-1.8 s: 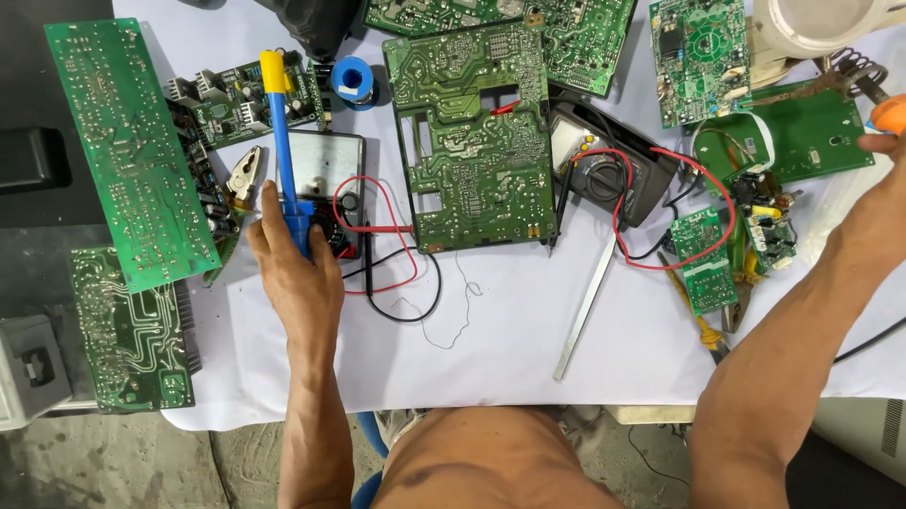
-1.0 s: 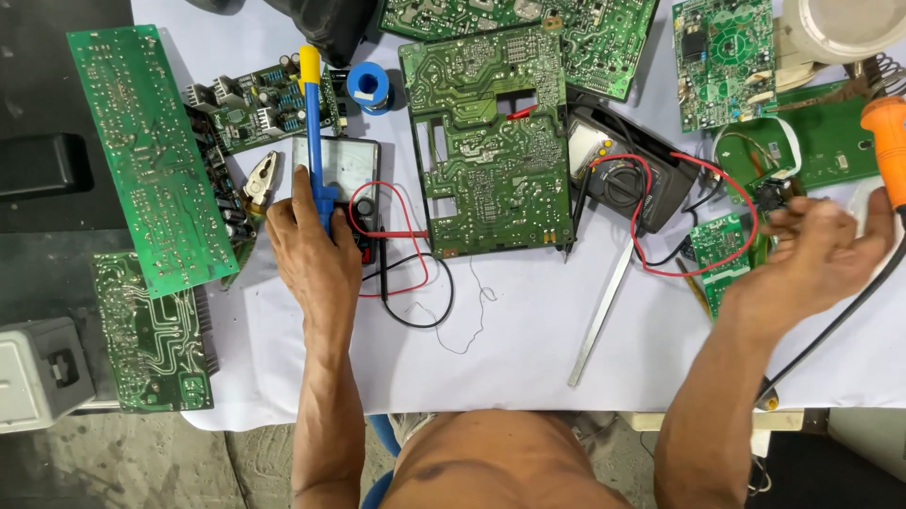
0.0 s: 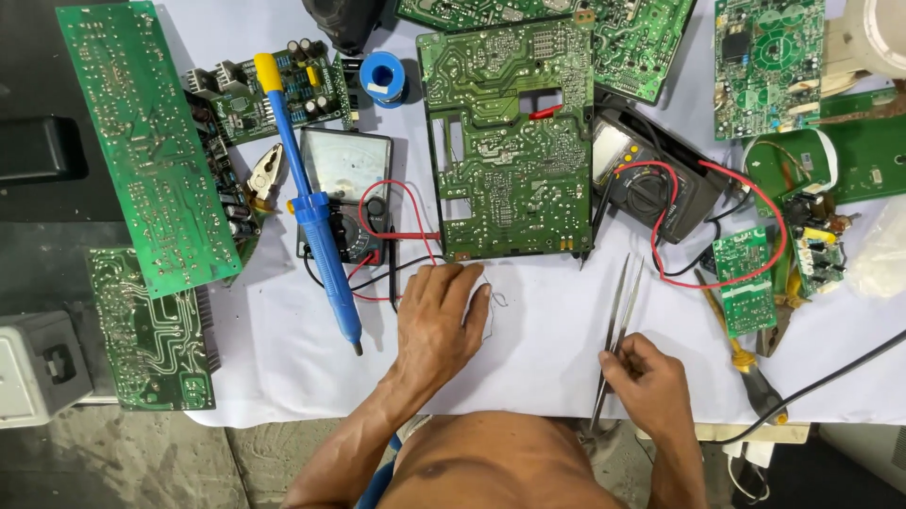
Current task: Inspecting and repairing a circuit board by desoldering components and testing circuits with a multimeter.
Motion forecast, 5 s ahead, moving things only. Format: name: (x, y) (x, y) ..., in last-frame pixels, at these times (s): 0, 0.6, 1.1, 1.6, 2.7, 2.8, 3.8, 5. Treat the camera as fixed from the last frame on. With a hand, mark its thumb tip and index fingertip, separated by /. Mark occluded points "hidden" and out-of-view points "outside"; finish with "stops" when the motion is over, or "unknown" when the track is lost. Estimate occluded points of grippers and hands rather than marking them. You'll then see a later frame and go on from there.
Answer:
long metal tweezers: (614, 339) (542, 297) (576, 242) (578, 246) (587, 252) (587, 250) (577, 248) (578, 251)
left hand: (481, 280)/(473, 261) (494, 209)/(479, 191) (463, 167)/(411, 127) (460, 155)/(426, 115) stops
right hand: (605, 357)/(621, 370) (558, 302)/(531, 280) (533, 212)/(537, 193) (535, 218)/(533, 209) (540, 218)/(542, 214) (540, 214)/(545, 212) (534, 212)/(532, 202) (533, 215)/(532, 204)

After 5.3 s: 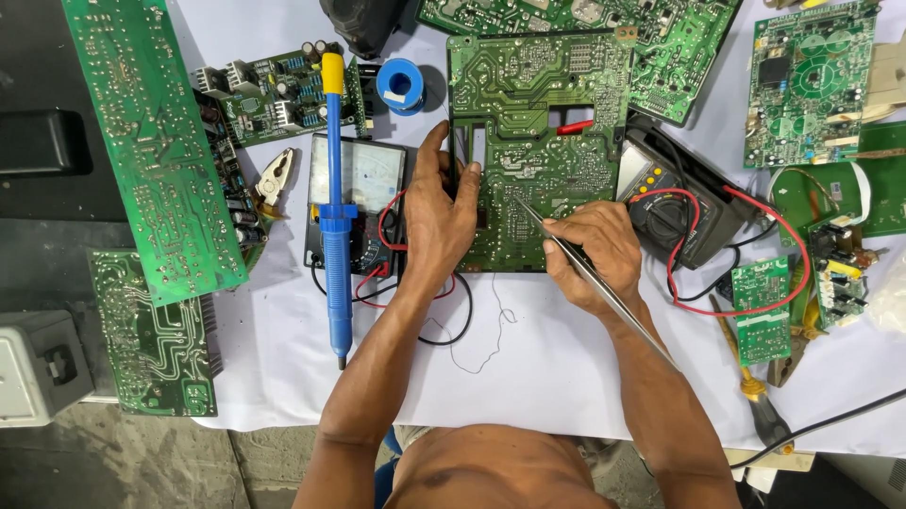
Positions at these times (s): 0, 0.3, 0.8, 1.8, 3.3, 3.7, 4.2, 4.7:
red test probe with lead: hidden hidden hidden hidden (440, 252) (421, 267) (395, 287) (456, 429)
left hand: (470, 169)/(444, 127) (470, 169)/(444, 129) (470, 169)/(446, 129) (471, 169)/(445, 130) (428, 183)/(416, 146) (449, 218)/(446, 197) (406, 290)/(391, 243) (435, 428)/(455, 436)

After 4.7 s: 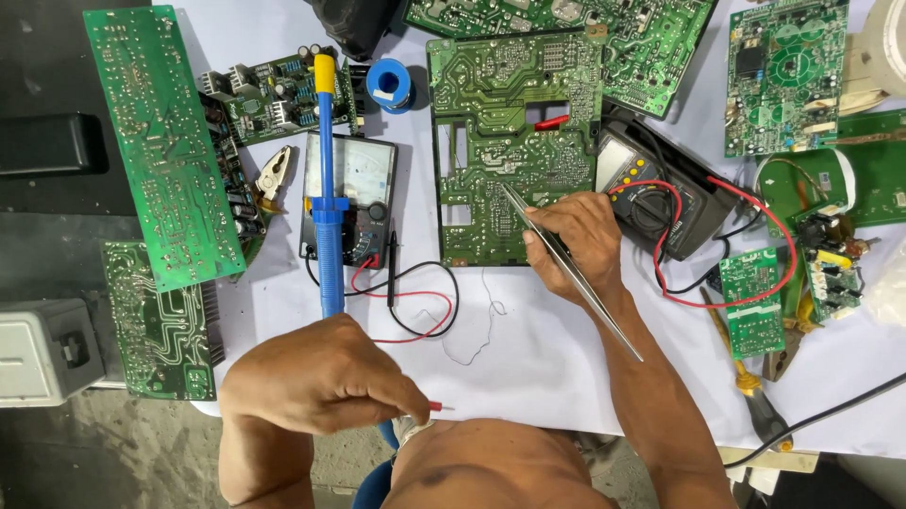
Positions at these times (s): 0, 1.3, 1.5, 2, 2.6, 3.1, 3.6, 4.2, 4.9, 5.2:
red test probe with lead: (426, 406) (449, 195) (450, 200) (441, 200) (421, 222) (452, 204) (456, 210) stops
left hand: (409, 406)/(429, 416) (460, 192)/(467, 187) (460, 197)/(470, 190) (449, 200)/(458, 193) (431, 223)/(441, 216) (460, 200)/(465, 192) (471, 206)/(474, 198) (480, 206)/(475, 199) stops

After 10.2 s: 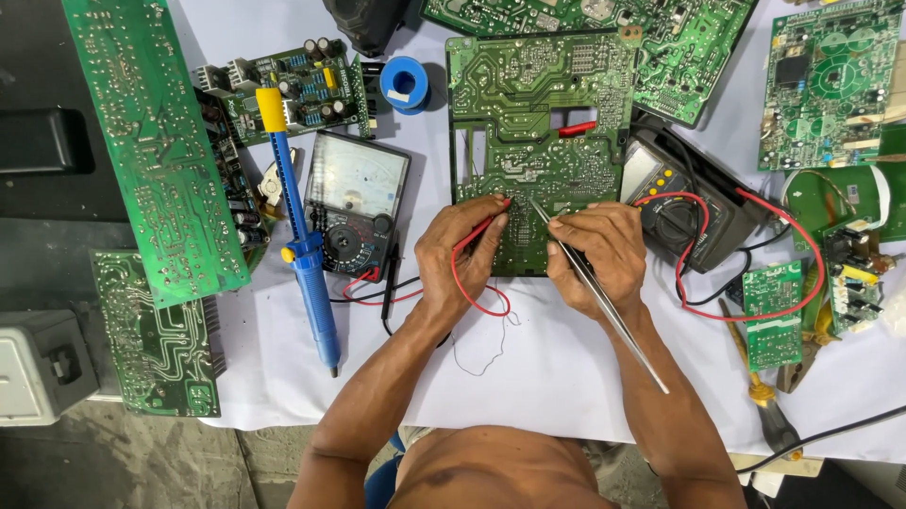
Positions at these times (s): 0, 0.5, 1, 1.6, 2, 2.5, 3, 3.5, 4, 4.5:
left hand: (505, 214)/(504, 206) (514, 219)/(513, 212) stops

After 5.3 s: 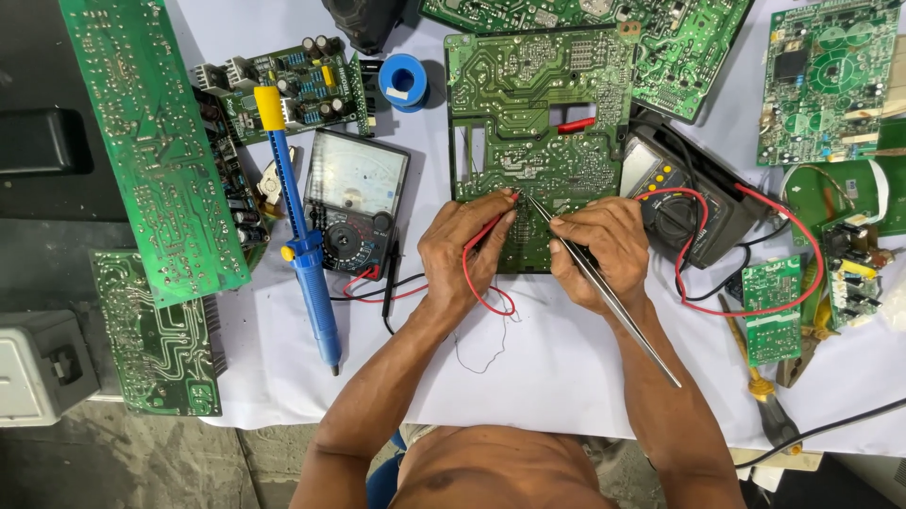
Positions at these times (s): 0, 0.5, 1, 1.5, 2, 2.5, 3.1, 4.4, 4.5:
long metal tweezers: (603, 291) (604, 289) (607, 292) (603, 290) (604, 292) (601, 286) (597, 286) (644, 299) (645, 296)
red test probe with lead: (490, 223) (491, 225) (496, 227) (497, 226) (496, 225) (489, 218) (489, 218) (530, 209) (532, 212)
left hand: (514, 211)/(516, 202) (518, 214)/(518, 208) (521, 218)/(521, 210) (520, 216)/(522, 207) (521, 216)/(523, 207) (513, 207)/(514, 201) (515, 207)/(514, 201) (557, 201)/(559, 190) (560, 201)/(563, 190)
right hand: (553, 233)/(552, 225) (552, 233)/(552, 223) (555, 233)/(554, 224) (552, 233)/(554, 224) (554, 233)/(555, 226) (553, 231)/(554, 220) (551, 230)/(550, 217) (594, 225)/(597, 220) (597, 224)/(600, 219)

